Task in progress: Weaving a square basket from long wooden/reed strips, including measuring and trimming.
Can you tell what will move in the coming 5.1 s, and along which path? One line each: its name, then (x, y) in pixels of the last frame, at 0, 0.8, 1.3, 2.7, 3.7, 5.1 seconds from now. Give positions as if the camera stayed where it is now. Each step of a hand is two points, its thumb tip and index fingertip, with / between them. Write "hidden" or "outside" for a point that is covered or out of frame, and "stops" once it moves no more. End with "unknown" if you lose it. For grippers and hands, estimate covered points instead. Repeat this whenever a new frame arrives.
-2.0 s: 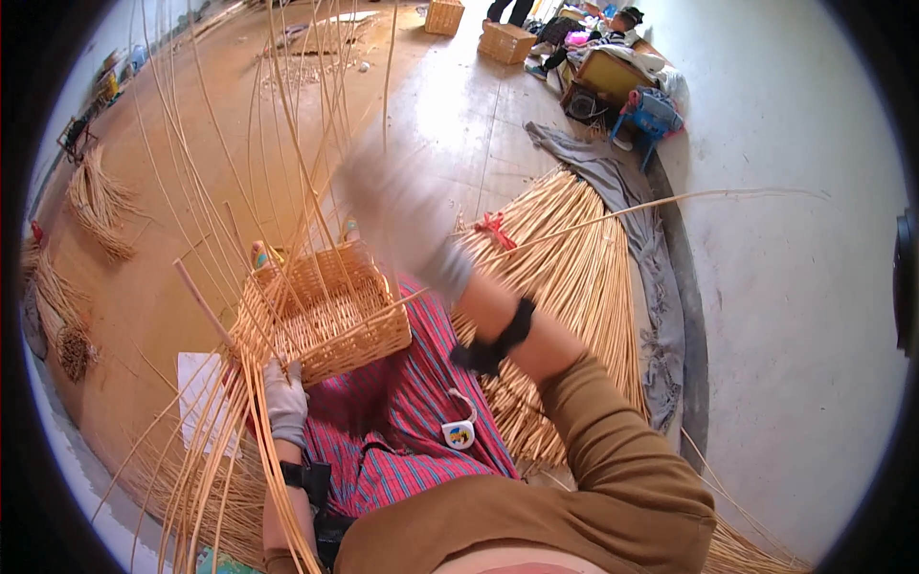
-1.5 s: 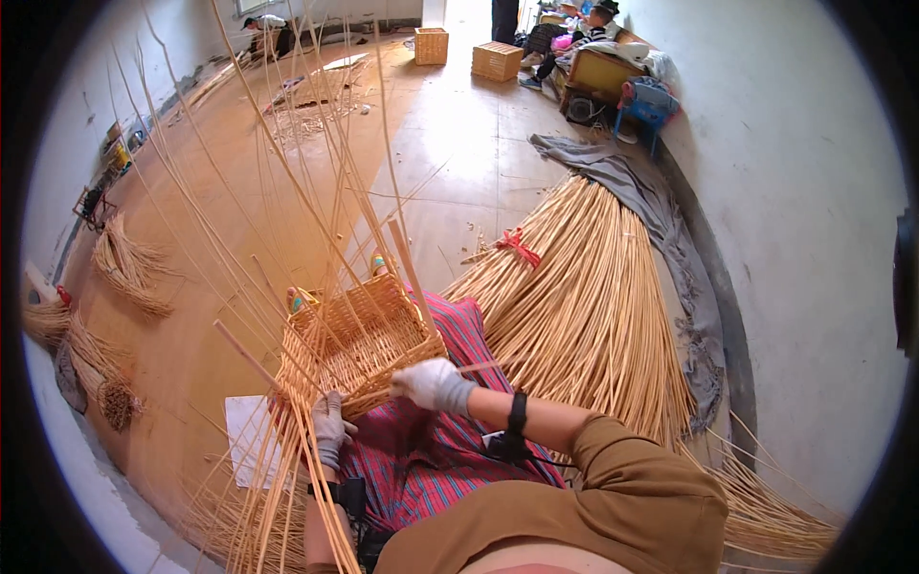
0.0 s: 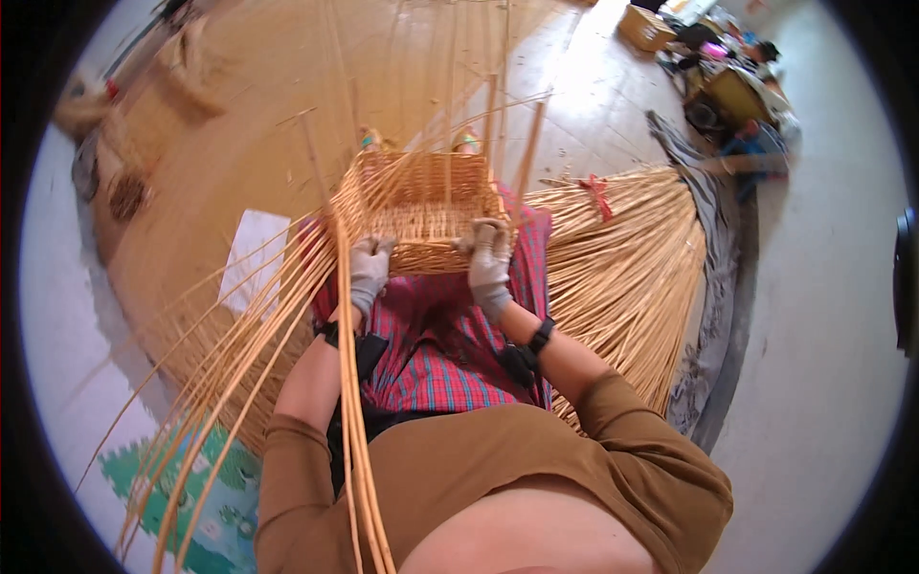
left hand: (387, 239)/(387, 252) (442, 230)/(435, 241) (435, 235)/(430, 242) (449, 262)/(458, 207) (491, 261)/(496, 233) (437, 192)/(443, 195)
right hand: (485, 217)/(475, 217) (499, 220)/(506, 212) (540, 208)/(541, 196) (477, 256)/(481, 203) (564, 189)/(540, 196) (470, 234)/(489, 230)

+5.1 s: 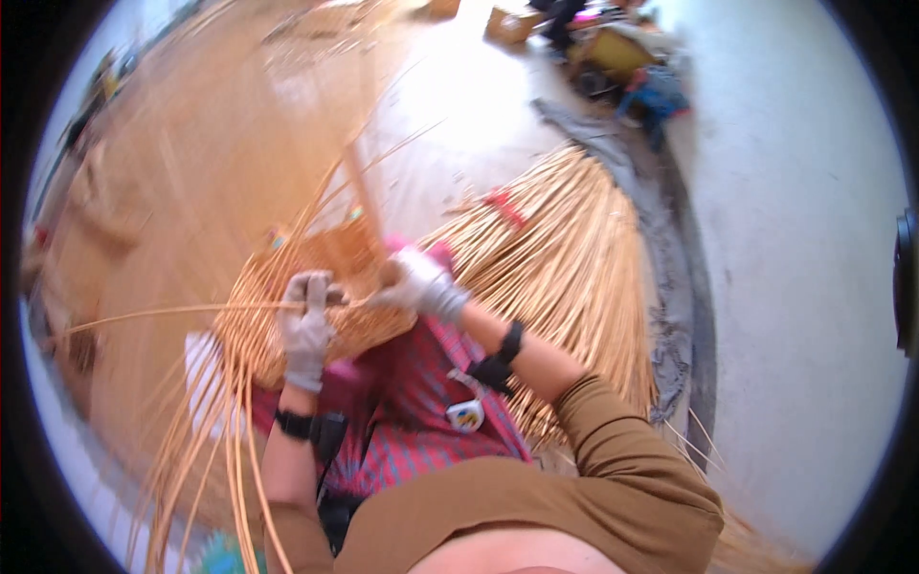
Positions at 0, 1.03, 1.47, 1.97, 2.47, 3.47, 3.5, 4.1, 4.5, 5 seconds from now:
square wicker basket with long reed ends: (327, 294) (320, 303) (317, 314) (324, 309) (305, 319) (301, 308) (304, 306) (315, 302) (325, 311) (310, 310)
left hand: (315, 275)/(325, 275) (286, 400)/(294, 398) (259, 407)/(251, 399) (247, 409)/(244, 401) (284, 441)/(271, 424) (276, 407)/(260, 390) (280, 395)/(259, 377) (294, 359)/(278, 350) (289, 357)/(272, 347) (280, 386)/(270, 376)
right hand: (371, 302)/(391, 289) (393, 277)/(397, 257) (399, 283)/(415, 259) (283, 362)/(287, 352) (281, 435)/(275, 424) (358, 318)/(351, 314) (362, 323)/(356, 314) (309, 350)/(295, 341) (264, 289)/(257, 239) (384, 289)/(389, 281)

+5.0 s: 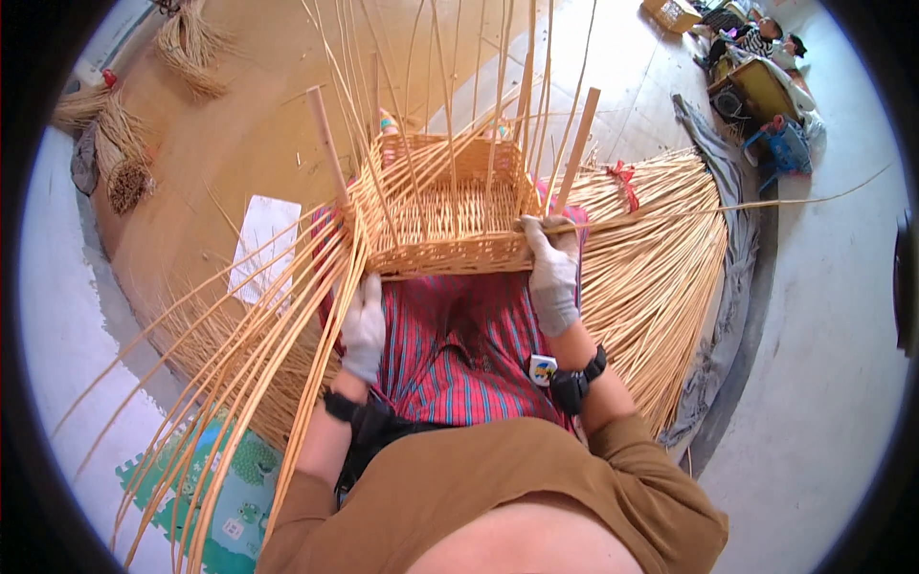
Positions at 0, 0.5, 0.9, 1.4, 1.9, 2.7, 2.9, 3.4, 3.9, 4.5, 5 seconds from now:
left hand: (374, 273)/(363, 259) (437, 223)/(438, 235) (449, 222)/(438, 217) (492, 212)/(488, 220) (491, 229)/(490, 214) (372, 251)/(353, 233) (375, 252)/(355, 225) (367, 272)/(345, 248) (368, 286)/(347, 249) unknown
right hand: (528, 215)/(536, 211) (462, 149)/(478, 100) (533, 236)/(522, 230) (503, 139)/(528, 103) (499, 132)/(491, 141) (547, 138)/(547, 167) (549, 143)/(553, 175) (549, 169)/(577, 155) (351, 187)/(414, 180) (346, 192)/(419, 175) (343, 200)/(411, 179)

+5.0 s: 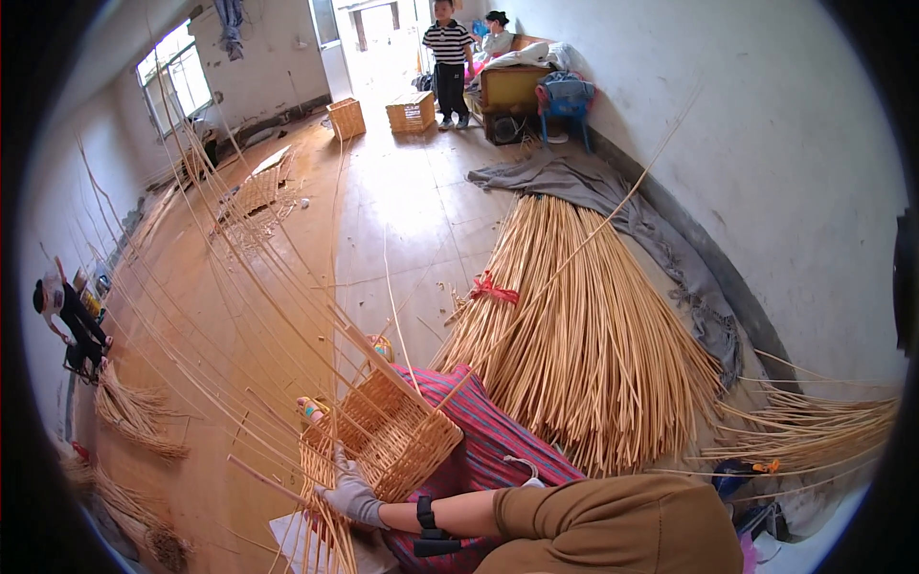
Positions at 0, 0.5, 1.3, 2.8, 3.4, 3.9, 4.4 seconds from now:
square wicker basket with long reed ends: (382, 438) (381, 440) (382, 438) (377, 449) (378, 441) (379, 432) (371, 454)
right hand: (314, 486)/(344, 441) (317, 488)/(342, 442) (319, 489)/(309, 452) (378, 471)/(378, 483) (398, 452)/(398, 444) (317, 482)/(273, 447) (402, 449)/(397, 445)

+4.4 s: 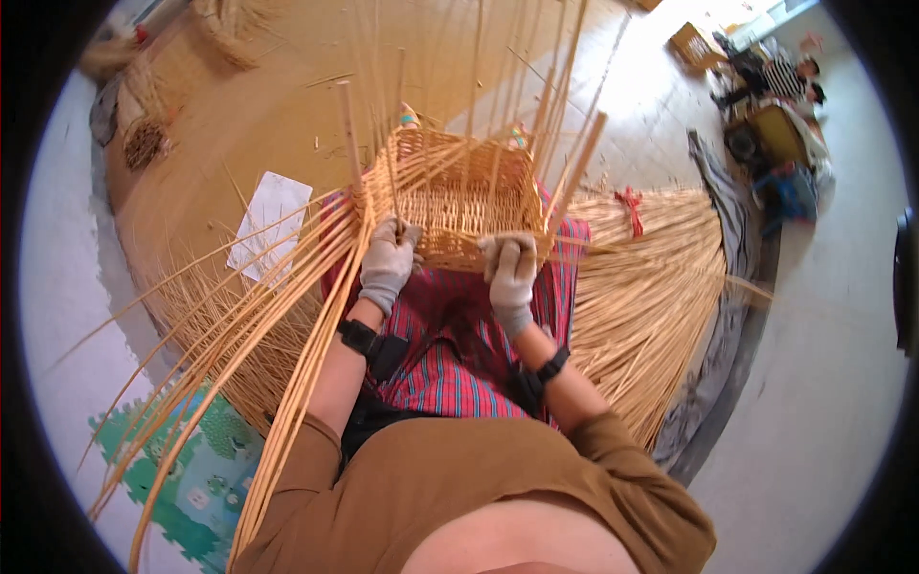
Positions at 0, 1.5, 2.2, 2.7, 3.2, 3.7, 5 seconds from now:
left hand: (418, 228)/(412, 232) (467, 190)/(464, 183) (531, 236)/(518, 201) (316, 262)/(316, 255) (359, 301)/(345, 256) (352, 292)/(342, 269) (396, 238)/(376, 216)
right hand: (506, 230)/(504, 222) (595, 237)/(601, 234) (596, 231)/(602, 223) (396, 324)/(387, 315) (351, 424)/(353, 400) (497, 203)/(482, 214) (465, 165)/(495, 121)

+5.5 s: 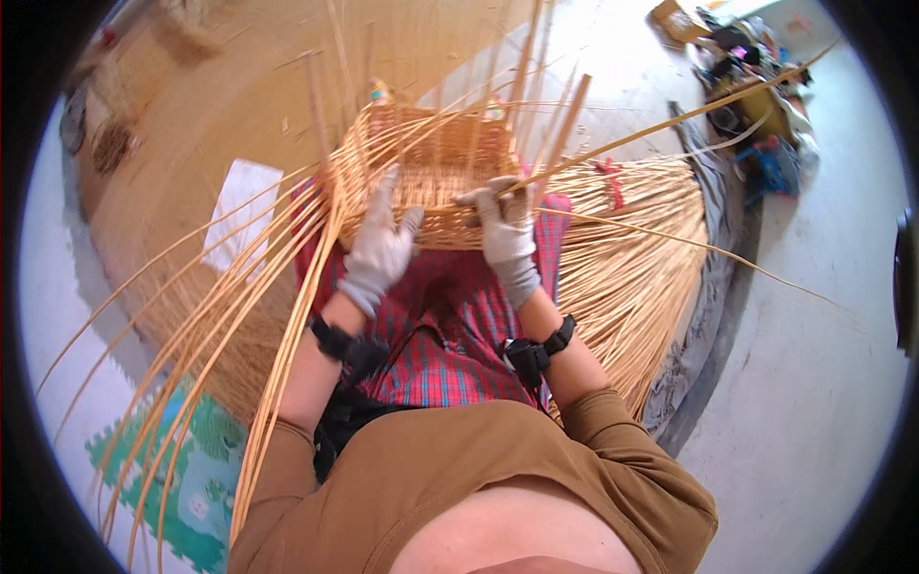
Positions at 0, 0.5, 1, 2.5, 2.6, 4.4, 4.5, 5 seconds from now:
left hand: (412, 210)/(398, 173) (411, 194)/(407, 206) (433, 199)/(421, 203) (347, 234)/(349, 256) (343, 232)/(345, 256) (405, 186)/(382, 171) (397, 169)/(380, 142) (454, 191)/(447, 205)
right hand: (488, 197)/(491, 186) (441, 138)/(473, 92) (493, 185)/(473, 228) (477, 261)/(471, 260) (444, 282)/(437, 275) (493, 201)/(498, 191) (528, 206)/(538, 199) (553, 166)/(574, 142)

